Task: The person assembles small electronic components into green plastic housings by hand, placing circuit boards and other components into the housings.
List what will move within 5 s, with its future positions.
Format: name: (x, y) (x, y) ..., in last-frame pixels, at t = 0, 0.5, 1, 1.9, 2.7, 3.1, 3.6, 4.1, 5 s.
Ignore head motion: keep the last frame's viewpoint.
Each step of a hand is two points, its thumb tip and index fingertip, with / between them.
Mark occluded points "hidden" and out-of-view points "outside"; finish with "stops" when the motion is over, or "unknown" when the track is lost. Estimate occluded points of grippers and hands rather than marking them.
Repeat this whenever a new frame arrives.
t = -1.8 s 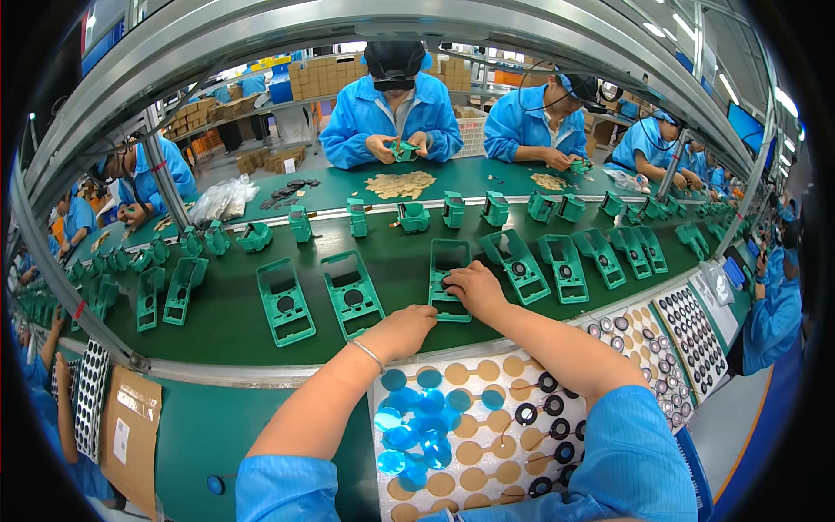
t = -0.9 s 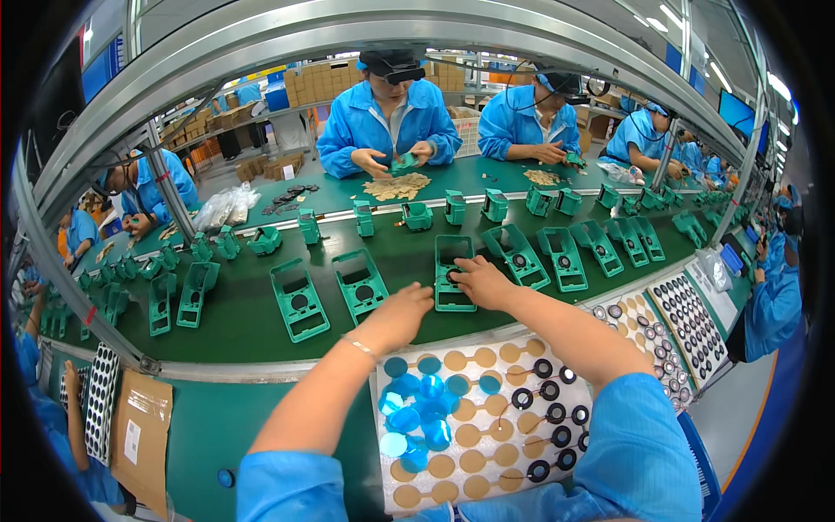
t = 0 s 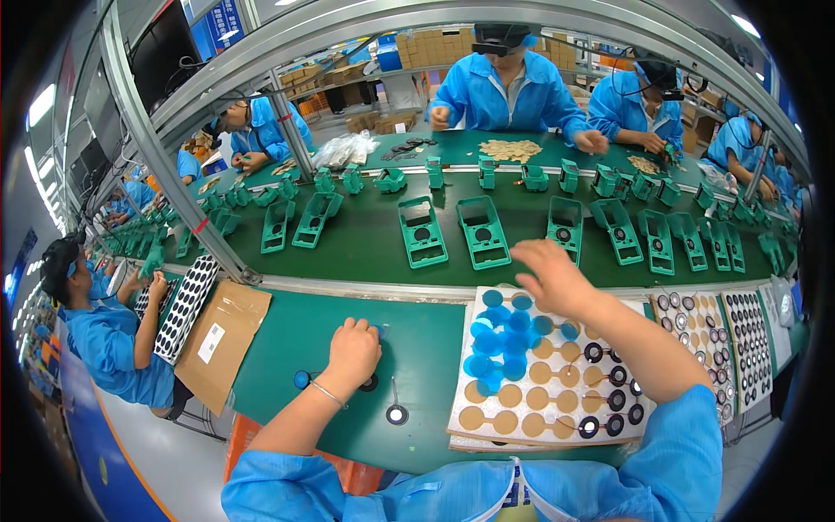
round black wired speaker: hidden (455, 341) (506, 327) (562, 294) (569, 296) (581, 302) (575, 304) (582, 294) (594, 232)
round blue film: hidden (450, 338) (378, 334) (378, 334) (378, 334) (379, 332) (381, 331) (501, 333) hidden
left hand: (376, 348)/(370, 341) (441, 320)/(444, 320) (481, 334)/(483, 328) (484, 339)/(484, 336) (447, 339)/(448, 323) (392, 310)/(389, 305) (372, 331)/(370, 325) (492, 336)/(495, 327) (535, 285)/(537, 266)
right hand: (524, 281)/(516, 254) (484, 319)/(467, 337) (503, 345)/(495, 313) (555, 309)/(552, 284) (566, 314)/(563, 291) (578, 319)/(576, 293) (574, 322)/(571, 295) (579, 311)/(574, 284) (593, 238)/(590, 230)

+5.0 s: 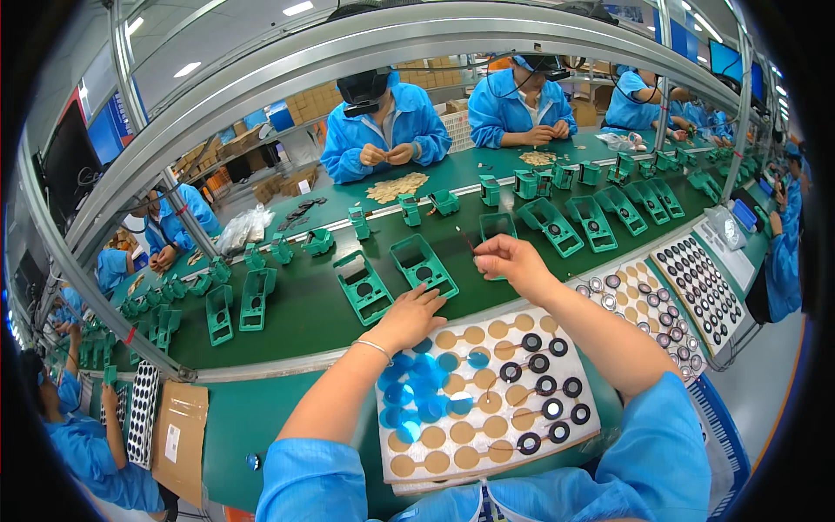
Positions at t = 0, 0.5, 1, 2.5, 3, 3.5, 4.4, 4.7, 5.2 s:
round black wired speaker: (478, 257) (427, 274) (432, 274) (447, 271) (460, 268) (478, 264) stops
round black wired speaker: (309, 448) (309, 448) (309, 448) (309, 448) (309, 448) (312, 446) (397, 437) (422, 402) (438, 399)
left hand: (441, 320)/(440, 300) (431, 323)/(433, 313) (434, 322)/(435, 325) (441, 321)/(448, 324) (358, 326)/(361, 319) (313, 432)/(300, 436) (399, 411)/(399, 406) (402, 416)/(406, 408) (421, 402)/(427, 400)
right hand: (481, 262)/(479, 253) (434, 278)/(431, 272) (438, 280)/(435, 275) (466, 278)/(449, 261) (467, 284)/(460, 271) (420, 316)/(401, 300) (425, 417)/(395, 420) (429, 417)/(409, 388) (444, 411)/(430, 383)

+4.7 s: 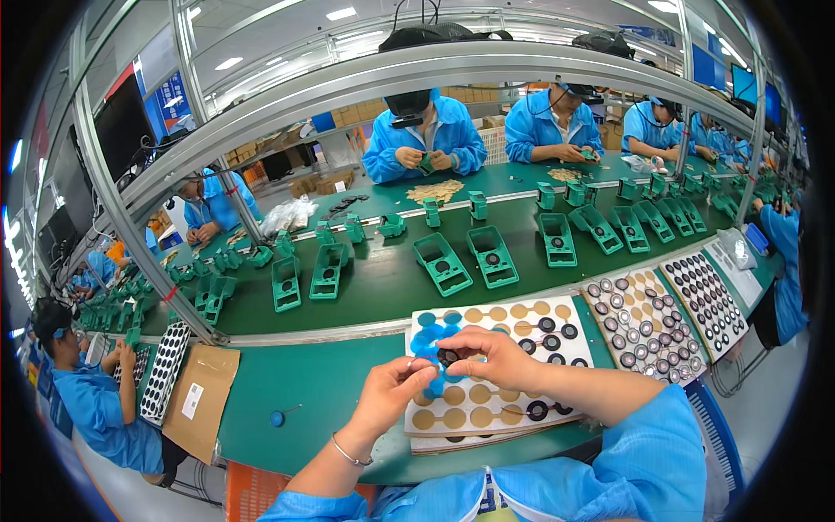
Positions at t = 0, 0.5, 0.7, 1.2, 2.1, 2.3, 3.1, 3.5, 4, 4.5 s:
round black wired speaker: (449, 355) (461, 357) (465, 354) (467, 354) (498, 328) (509, 308) (505, 267) (500, 252) (465, 269) (470, 273)
green plastic housing: (442, 264) (442, 264) (442, 264) (442, 264) (442, 264) (442, 264) (442, 264) (442, 264) (464, 250) (465, 253)
left hand: (429, 372)/(432, 367) (445, 365)/(450, 365) (449, 362)/(453, 363) (452, 362)/(455, 362) (443, 352)/(434, 351) (450, 319)/(441, 316) (456, 324)/(454, 322) (486, 294)/(480, 283) (472, 301)/(465, 302) (475, 300)/(469, 303)
right hand: (453, 373)/(437, 348) (465, 372)/(455, 344) (465, 375)/(459, 347) (468, 368)/(461, 345) (510, 320)/(485, 319) (523, 300)/(499, 297) (516, 263)/(501, 257) (498, 259)/(497, 250) (470, 275)/(466, 268) (473, 277)/(469, 271)

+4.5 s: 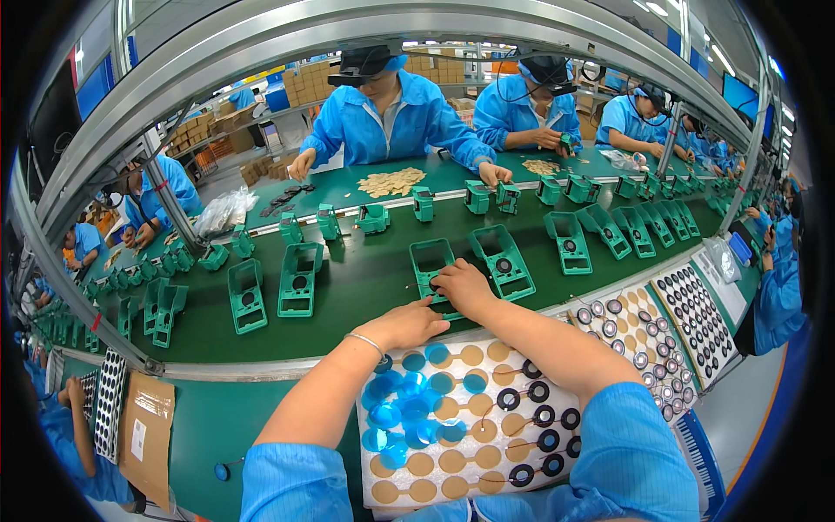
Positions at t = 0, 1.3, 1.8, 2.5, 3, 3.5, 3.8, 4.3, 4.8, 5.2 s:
round black wired speaker: (437, 287) hidden (491, 289) stops
round black wired speaker: hidden (321, 488) (319, 482) (425, 486) (437, 484) (489, 421) (491, 412) (449, 326) (417, 281) (370, 297)
green plastic housing: (436, 277) (452, 278) (490, 285) stops
left hand: (445, 326)/(437, 325) (331, 495)/(313, 480) (324, 488)/(315, 468) (401, 495)/(403, 481) (416, 489)/(421, 484) (393, 428)/(393, 425) (392, 384)/(389, 378) (356, 324)/(355, 303) (368, 339)/(376, 325) (364, 349)/(373, 332)
right hand: (441, 291)/(436, 285) (469, 287)/(451, 267) (394, 500)/(377, 479) (434, 505)/(411, 472) (440, 500)/(432, 476) (495, 433)/(485, 396) (502, 424)/(479, 392) (446, 340)/(439, 317) (416, 291)/(415, 276) (380, 302)/(374, 294)

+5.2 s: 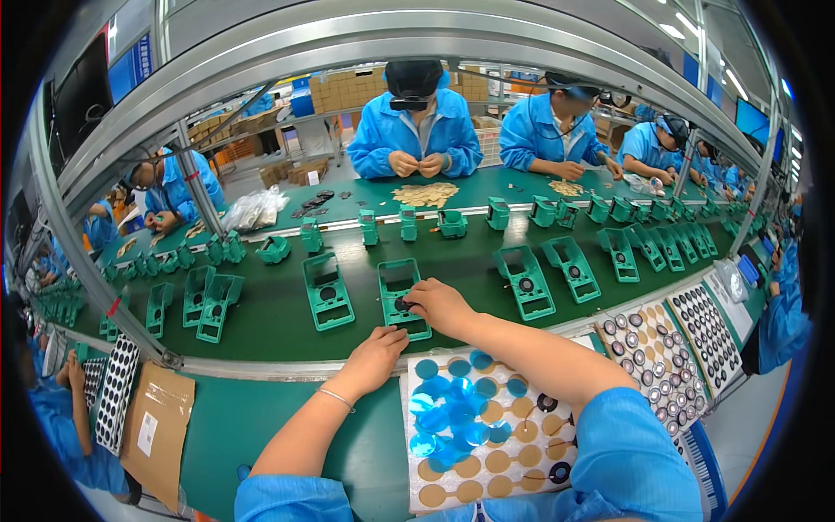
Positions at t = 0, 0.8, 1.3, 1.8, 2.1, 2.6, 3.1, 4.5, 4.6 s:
round black wired speaker: (404, 304) (409, 302) (447, 310) stops
round black wired speaker: (240, 473) (240, 473) (240, 473) (240, 473) (302, 477) (459, 454) (487, 469) (513, 434) (527, 417)
left hand: (394, 356)/(404, 339) (403, 358)/(415, 338) (403, 353)/(418, 334) (252, 459)/(245, 442) (256, 471)/(249, 454) (447, 467)/(449, 408) (462, 472)/(475, 456) (457, 439)/(457, 442) (444, 435)/(443, 434)
right hand: (414, 310)/(408, 302) (421, 309)/(412, 303) (428, 284)/(421, 273) (496, 369)/(483, 368) (472, 440)/(456, 434) (486, 439)/(446, 456) (504, 473)/(489, 465) (513, 442)/(507, 413) (524, 424)/(518, 394)

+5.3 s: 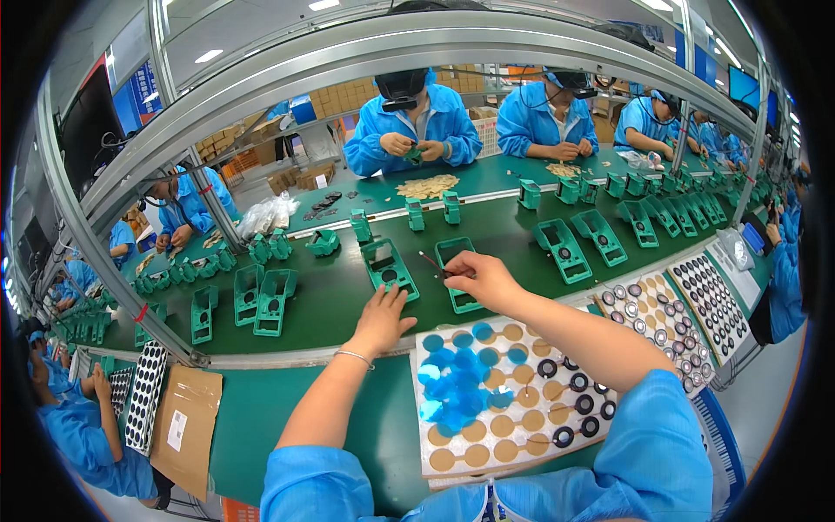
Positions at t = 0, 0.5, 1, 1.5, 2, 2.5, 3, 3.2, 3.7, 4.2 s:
round black wired speaker: (446, 271) (394, 288) (400, 288) (407, 285) (418, 285) (432, 286) (449, 287) stops
round black wired speaker: (567, 340) (567, 340) (567, 340) (567, 340) (567, 340) (567, 340) (568, 352) (568, 357) (565, 343) (556, 373)
left hand: (410, 322)/(401, 295) (404, 343)/(406, 321) (409, 341)/(413, 320) (409, 335)/(415, 317) (400, 303)/(413, 282) (402, 297)/(416, 280) (497, 374)/(507, 362) (511, 374)/(515, 358) (529, 357)/(521, 344) (528, 367)/(533, 359)
right hand: (448, 284)/(447, 273) (401, 293)/(396, 286) (408, 294)/(403, 290) (421, 283)/(409, 277) (467, 267)/(456, 256) (537, 304)/(531, 298) (539, 344)/(536, 338) (546, 332)/(547, 330) (556, 318)/(554, 321) (542, 377)/(543, 360)

